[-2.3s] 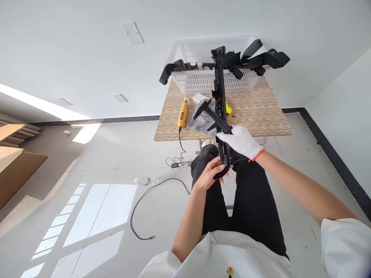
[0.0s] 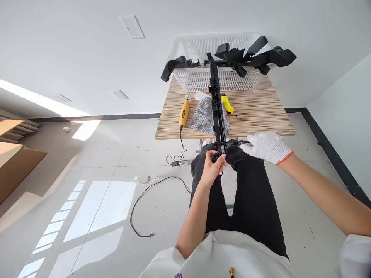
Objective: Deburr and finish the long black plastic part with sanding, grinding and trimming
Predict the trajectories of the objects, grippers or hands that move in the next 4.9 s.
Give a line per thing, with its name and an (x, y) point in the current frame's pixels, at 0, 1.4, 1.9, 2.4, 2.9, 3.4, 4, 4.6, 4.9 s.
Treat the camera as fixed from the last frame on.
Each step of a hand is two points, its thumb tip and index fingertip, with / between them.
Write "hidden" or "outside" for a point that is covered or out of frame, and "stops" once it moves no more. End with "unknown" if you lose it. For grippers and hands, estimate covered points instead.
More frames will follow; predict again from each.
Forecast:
black caliper: (239, 142) (239, 144) (239, 144) (239, 141) (252, 110) (247, 106) (246, 106) (241, 104) (242, 103)
right hand: (243, 143)/(253, 144) (245, 144)/(253, 145) (245, 144)/(254, 145) (245, 142)/(255, 144) (255, 120)/(261, 108) (236, 120)/(237, 108) (237, 122)/(239, 113) (249, 119)/(248, 113) (251, 118)/(250, 114)

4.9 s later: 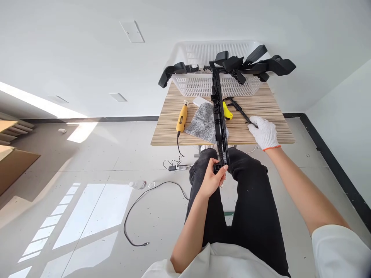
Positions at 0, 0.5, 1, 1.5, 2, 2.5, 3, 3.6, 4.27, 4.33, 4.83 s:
long black plastic part: (219, 117) (219, 117) (220, 117) (219, 117) (220, 117) (220, 118) (217, 121) (214, 122) (218, 113) (217, 112) (210, 107)
yellow utility knife: (227, 111) (227, 111) (227, 111) (227, 111) (227, 111) (227, 111) (230, 108) (229, 108) (239, 124) (236, 128) (259, 125)
gray speckled cloth: (205, 123) (205, 123) (205, 123) (205, 123) (205, 123) (205, 123) (205, 123) (205, 123) (215, 130) (214, 132) (232, 131)
left hand: (227, 164)/(218, 166) (228, 164)/(218, 166) (228, 165)/(219, 166) (228, 165)/(219, 166) (228, 165)/(218, 166) (228, 165)/(222, 167) (227, 167)/(225, 164) (228, 159)/(227, 168) (225, 150)/(221, 155) (224, 150)/(220, 152) (218, 149)/(217, 152)
right hand: (250, 125)/(249, 120) (241, 133)/(241, 124) (242, 140)/(240, 143) (241, 143)/(240, 140) (243, 143)/(239, 141) (231, 133)/(227, 134) (230, 121)/(233, 120) (230, 116)/(234, 107) (232, 131)/(236, 128) (227, 134)/(231, 132) (252, 134)/(257, 121)

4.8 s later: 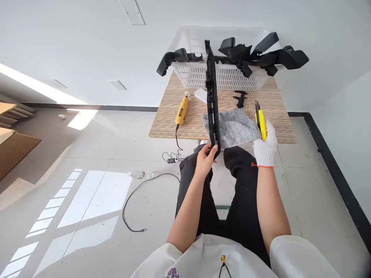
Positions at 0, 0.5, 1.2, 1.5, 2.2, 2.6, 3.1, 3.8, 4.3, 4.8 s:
long black plastic part: (212, 100) (213, 102) (213, 108) (212, 105) (216, 105) (217, 106) (218, 105) (218, 102) (217, 102) (208, 107)
yellow utility knife: (261, 123) (284, 130) (245, 117) (247, 140) (239, 147) (239, 148) (239, 148) (240, 142) (241, 145) (243, 145)
gray speckled cloth: (233, 127) (233, 127) (233, 105) stops
left hand: (217, 145)/(217, 148) (219, 146)/(219, 149) (219, 150)/(219, 150) (217, 149)/(216, 150) (213, 147)/(210, 160) (215, 148)/(211, 160) (216, 148)/(213, 160) (216, 148)/(213, 160) (215, 148)/(212, 159) (218, 146)/(220, 159)
right hand: (254, 132)/(260, 119) (273, 138)/(278, 131) (240, 119)/(245, 111) (255, 139)/(256, 137) (248, 143)/(247, 143) (247, 142)/(246, 143) (249, 142)/(247, 142) (249, 140)/(249, 142) (252, 142)/(253, 146) (248, 146)/(253, 137)

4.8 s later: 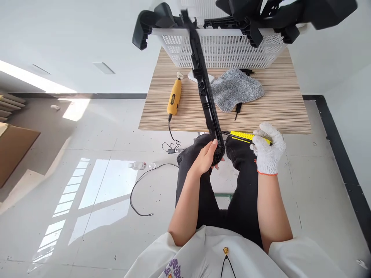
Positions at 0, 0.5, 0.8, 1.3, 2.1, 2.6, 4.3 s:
long black plastic part: (205, 91) (203, 94) (211, 95) (220, 95) (220, 98) (218, 98) (217, 125)
yellow utility knife: (246, 137) (252, 128) (252, 130) (261, 140) (252, 138) (251, 139) (248, 141)
left hand: (217, 139)/(220, 153) (219, 127)/(222, 137) (218, 133)/(218, 141) (225, 139)/(220, 143) (229, 149)/(221, 144) (228, 149)/(220, 145) (213, 134)/(218, 141)
right hand: (253, 138)/(259, 127) (255, 127)/(257, 120) (234, 132)/(235, 127) (242, 135)/(242, 138) (233, 138)/(233, 140) (234, 139)/(236, 134) (230, 142)/(231, 144)

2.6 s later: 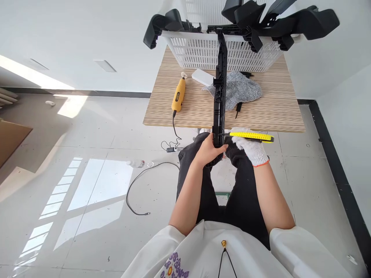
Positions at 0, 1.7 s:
long black plastic part: (220, 97) (219, 122)
left hand: (228, 145)/(221, 141) (215, 130)/(219, 138)
right hand: (234, 136)/(236, 131) (230, 138)/(231, 140)

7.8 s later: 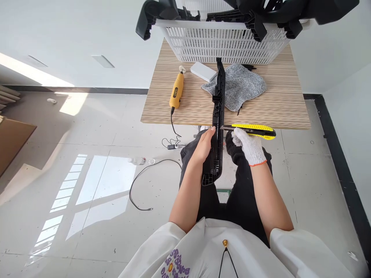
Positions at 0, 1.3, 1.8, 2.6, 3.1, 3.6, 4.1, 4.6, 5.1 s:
long black plastic part: (218, 122) hidden hidden (214, 139) (217, 145) (217, 145) (221, 144) (225, 147) (216, 148)
yellow utility knife: (252, 130) (251, 132) (252, 129) (247, 130) (253, 130) (248, 132) (261, 128) (255, 129) (257, 130)
right hand: (233, 129)/(234, 134) (232, 131)/(234, 136) (234, 127)/(233, 129) (229, 131)/(230, 135) (236, 127)/(239, 131) (232, 133)/(232, 135) (248, 123)/(251, 125) (248, 119)/(245, 129) (243, 123)/(245, 128)

